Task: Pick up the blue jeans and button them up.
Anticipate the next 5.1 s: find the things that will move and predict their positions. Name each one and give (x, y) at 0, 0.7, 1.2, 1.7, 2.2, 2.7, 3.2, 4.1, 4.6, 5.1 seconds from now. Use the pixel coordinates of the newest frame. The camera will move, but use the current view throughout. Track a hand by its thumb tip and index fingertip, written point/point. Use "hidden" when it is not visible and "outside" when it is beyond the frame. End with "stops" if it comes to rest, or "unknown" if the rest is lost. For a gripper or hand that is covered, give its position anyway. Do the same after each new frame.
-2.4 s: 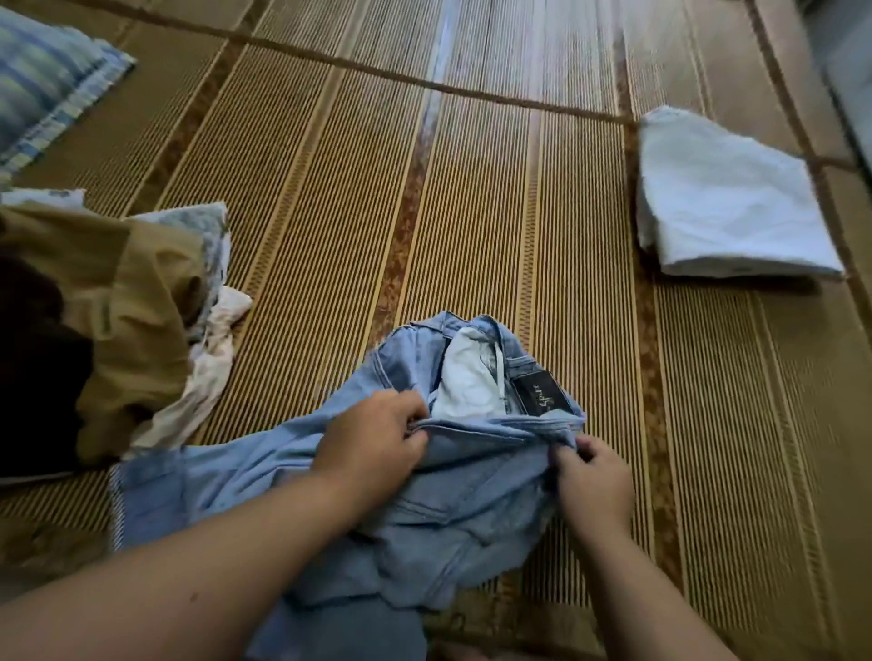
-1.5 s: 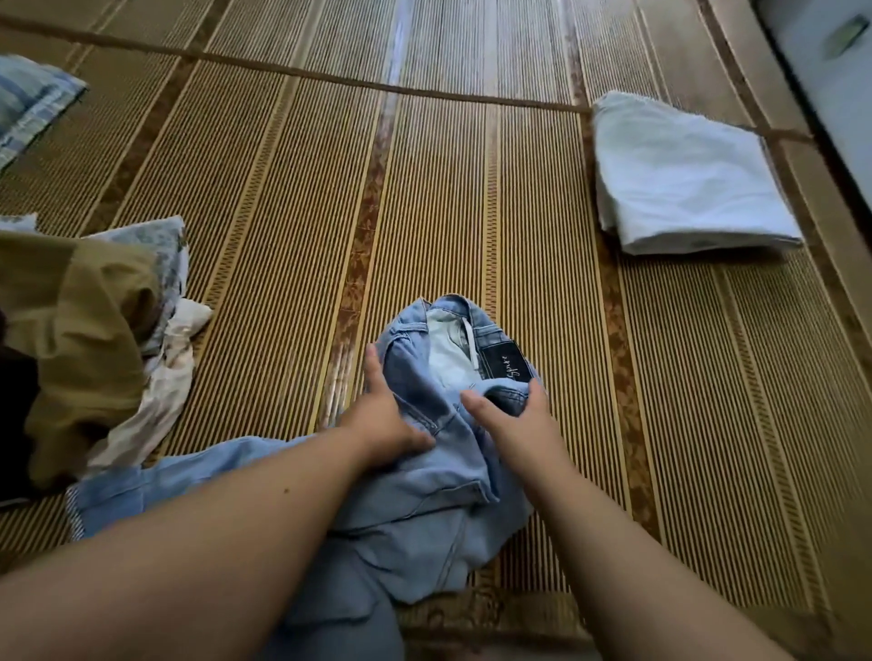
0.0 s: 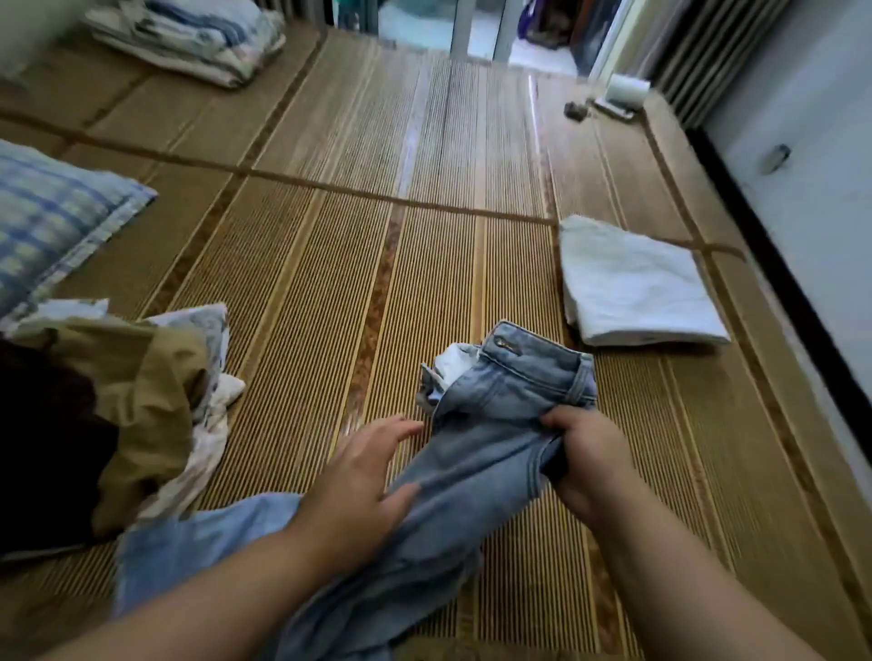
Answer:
light blue jeans: (443, 497) outside outside outside (693, 485) (613, 501) (583, 509) (595, 519) (589, 523) (598, 521)

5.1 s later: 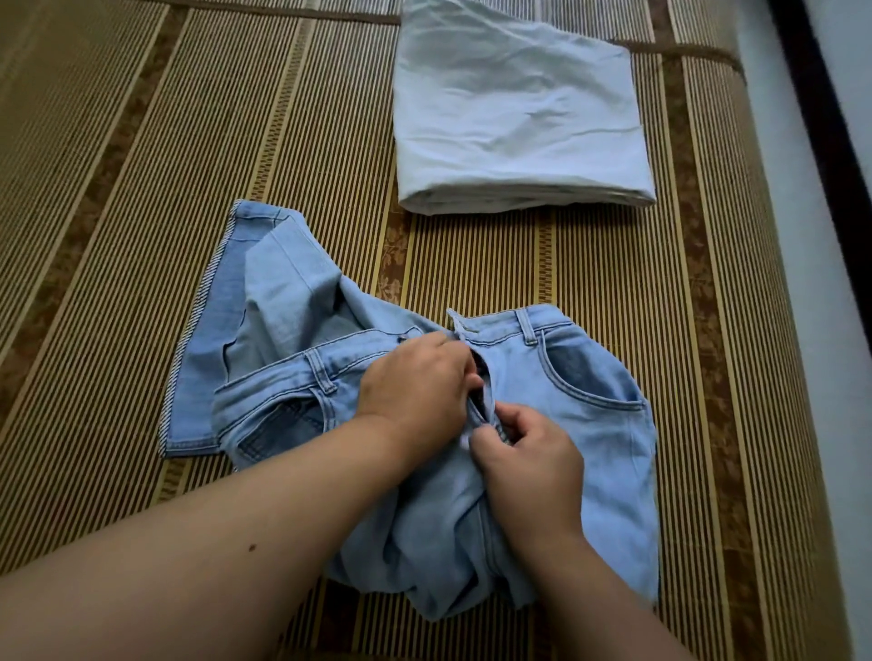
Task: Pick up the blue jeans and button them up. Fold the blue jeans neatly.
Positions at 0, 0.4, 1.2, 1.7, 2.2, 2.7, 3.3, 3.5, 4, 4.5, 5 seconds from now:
light blue jeans: (429, 463) (429, 458) (418, 461) (414, 454) (408, 442) (424, 466) (427, 468) (422, 467) (426, 470) (453, 493) hidden
left hand: (471, 355)/(459, 362) (446, 339)/(438, 349) (426, 374)/(439, 367) (427, 351)/(418, 358) (443, 335)/(457, 344) (473, 356)/(462, 384) (466, 349)/(482, 375) (472, 360)/(469, 384) (265, 465)/(265, 441) (154, 223)/(220, 195) unknown
right hand: (479, 431)/(476, 424) (437, 422)/(479, 376) (472, 375)/(476, 412) (442, 344)/(457, 352) (449, 338)/(437, 314) (463, 348)/(458, 354) (482, 364)/(478, 345) (457, 413)/(471, 374) (649, 438)/(665, 438) outside/(861, 360) unknown

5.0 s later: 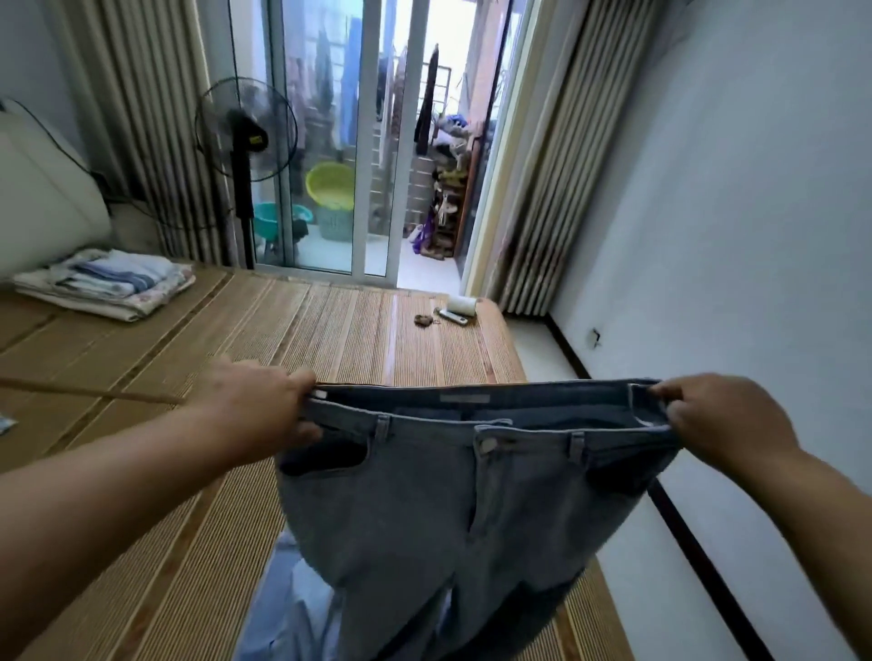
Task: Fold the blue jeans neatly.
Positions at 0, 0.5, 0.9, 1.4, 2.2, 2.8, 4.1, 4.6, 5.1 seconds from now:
light blue jeans: (456, 525) (420, 343) (415, 205) (449, 253) (461, 307) (472, 234) (455, 342) (494, 392) (377, 548)
left hand: (331, 409)/(315, 373) outside outside outside (517, 36)/(511, 70) (418, 74)/(354, 94) (350, 325)/(363, 308) (291, 371)/(315, 371) (271, 412)/(274, 435)
right hand: (677, 402)/(647, 398) (773, 114)/(808, 153) outside outside (508, 70)/(493, 72) outside outside (639, 76)/(675, 93) (556, 447)/(566, 463)

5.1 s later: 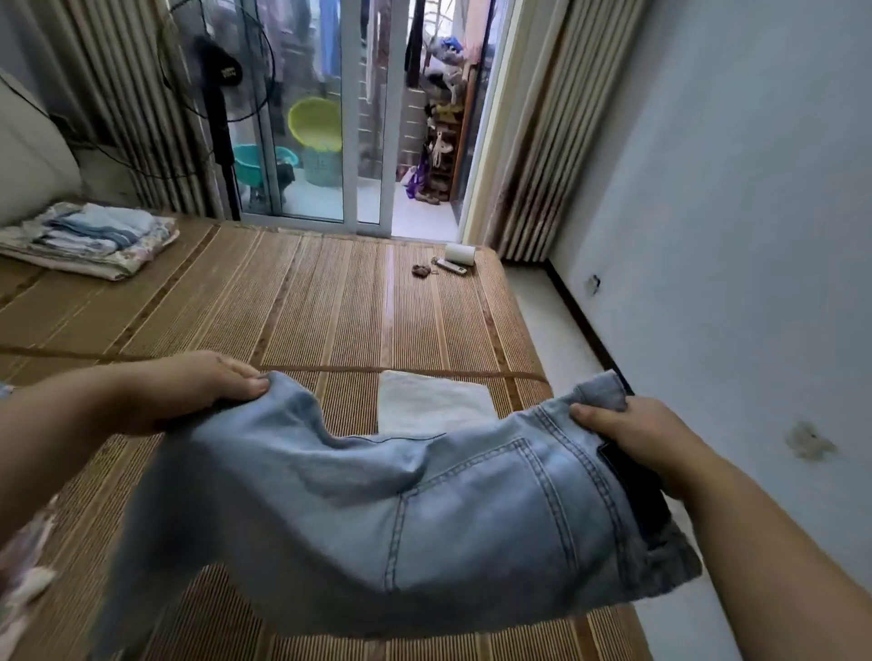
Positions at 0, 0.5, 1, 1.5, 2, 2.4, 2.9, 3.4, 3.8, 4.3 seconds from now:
light blue jeans: (388, 511) (424, 600) (447, 579) (423, 591) (423, 591) (423, 591) (399, 611) (392, 574) (397, 578) (360, 579)
left hand: (274, 392)/(279, 413) (394, 497)/(390, 519) (408, 485)/(396, 483) (462, 568)/(456, 517) (429, 586)/(423, 544) outside/(177, 647) outside outside/(196, 637) (186, 577)/(175, 559) (127, 540)/(126, 541)
right hand: (564, 416)/(574, 431) (562, 522)/(564, 530) (548, 488)/(566, 476) (488, 530)/(505, 505) (439, 560)/(449, 526) (304, 619)/(300, 576) (221, 637)/(215, 638) (209, 602)/(221, 592) (242, 579)/(229, 570) (231, 535)/(217, 525)

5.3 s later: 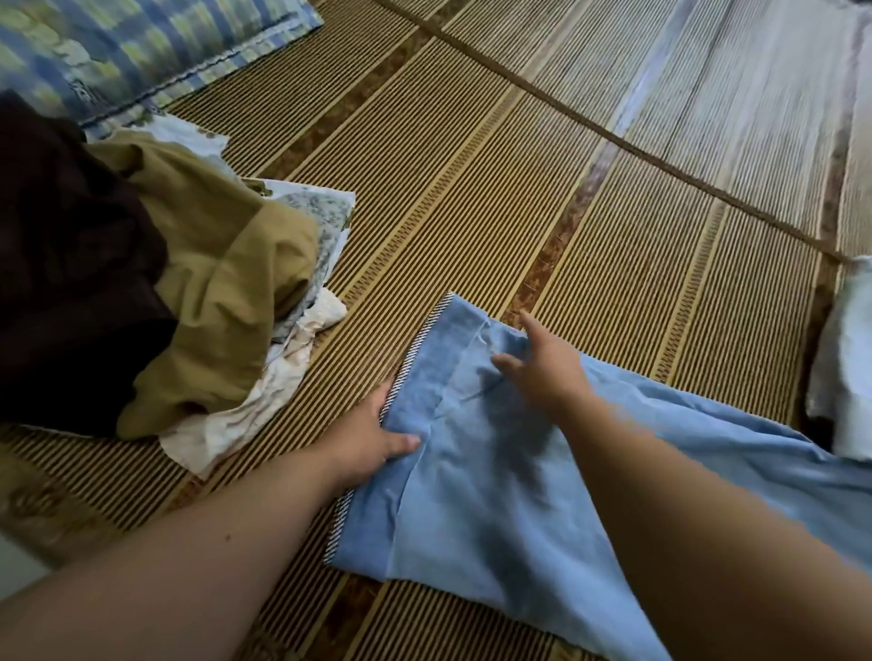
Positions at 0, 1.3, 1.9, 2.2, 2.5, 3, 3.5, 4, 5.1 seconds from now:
light blue jeans: (586, 497) (631, 507) (767, 573) outside (797, 601) (798, 593) (798, 593) (719, 575) (780, 617)
left hand: (417, 439)/(393, 378) (415, 410)/(367, 402) (666, 509)/(694, 400) outside (738, 613)/(722, 518) outside/(729, 569) outside/(642, 634) (570, 584)/(569, 576) (620, 518)/(569, 434)
right hand: (490, 349)/(517, 306) (492, 371)/(535, 330) (660, 415)/(599, 414) outside (847, 598)/(856, 560) (846, 574)/outside (689, 490)/(727, 429) (694, 366)/(694, 363) (719, 541)/(795, 521)

